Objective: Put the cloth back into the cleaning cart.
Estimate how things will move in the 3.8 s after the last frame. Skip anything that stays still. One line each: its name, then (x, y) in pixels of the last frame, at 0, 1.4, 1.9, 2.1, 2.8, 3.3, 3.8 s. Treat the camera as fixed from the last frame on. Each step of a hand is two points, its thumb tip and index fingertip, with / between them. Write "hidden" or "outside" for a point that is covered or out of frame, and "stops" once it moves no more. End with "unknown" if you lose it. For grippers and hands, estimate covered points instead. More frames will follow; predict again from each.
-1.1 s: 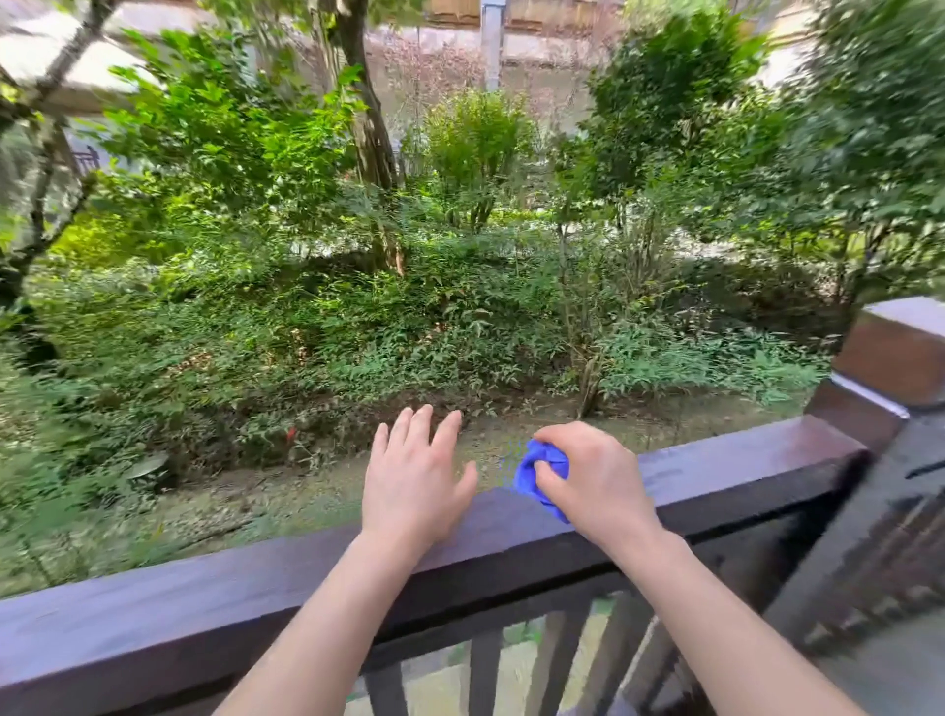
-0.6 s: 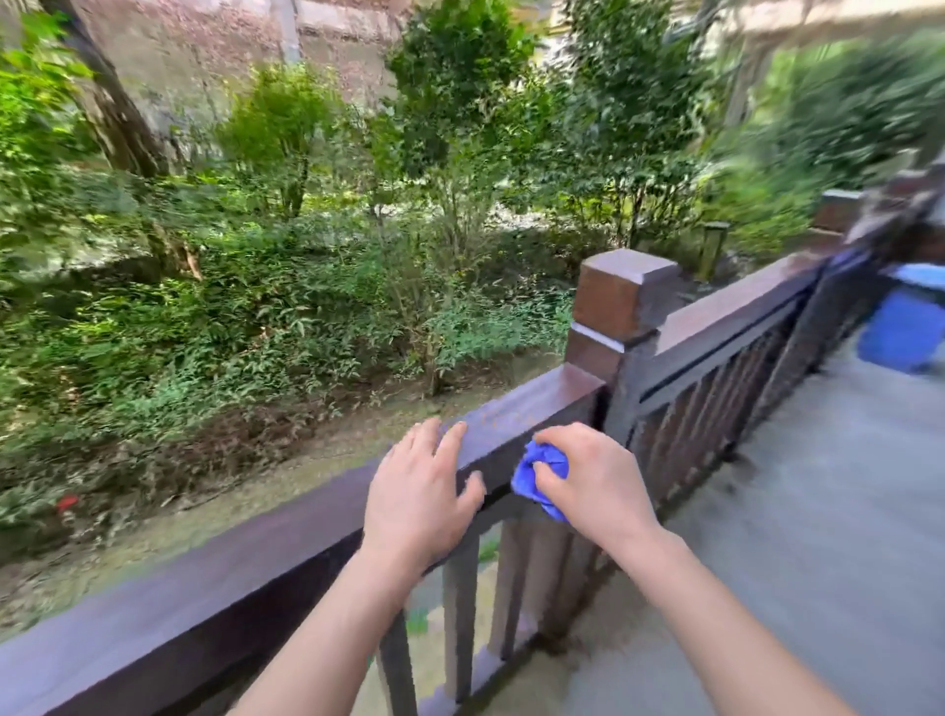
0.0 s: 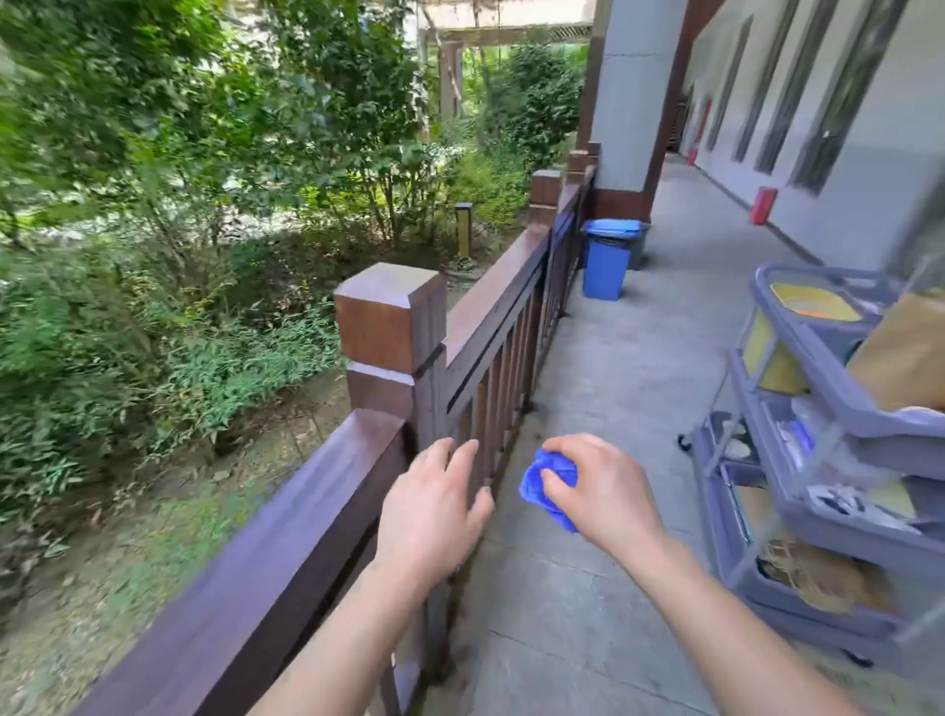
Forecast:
blue cloth: (548, 487) (706, 311) (730, 285) (751, 284) (810, 294) (826, 296) (816, 313)
left hand: (485, 483)/(469, 437) (665, 301)/(658, 297) (696, 270)/(696, 269) (720, 270)/(720, 269) (783, 281)/(787, 285) (811, 293)/(827, 301) (813, 303)/(825, 315)
right hand: (553, 473)/(547, 452) (712, 305)/(709, 300) (735, 280)/(736, 275) (755, 279)/(757, 275) (815, 293)/(824, 288) (833, 294)/(846, 292) (818, 311)/(834, 314)

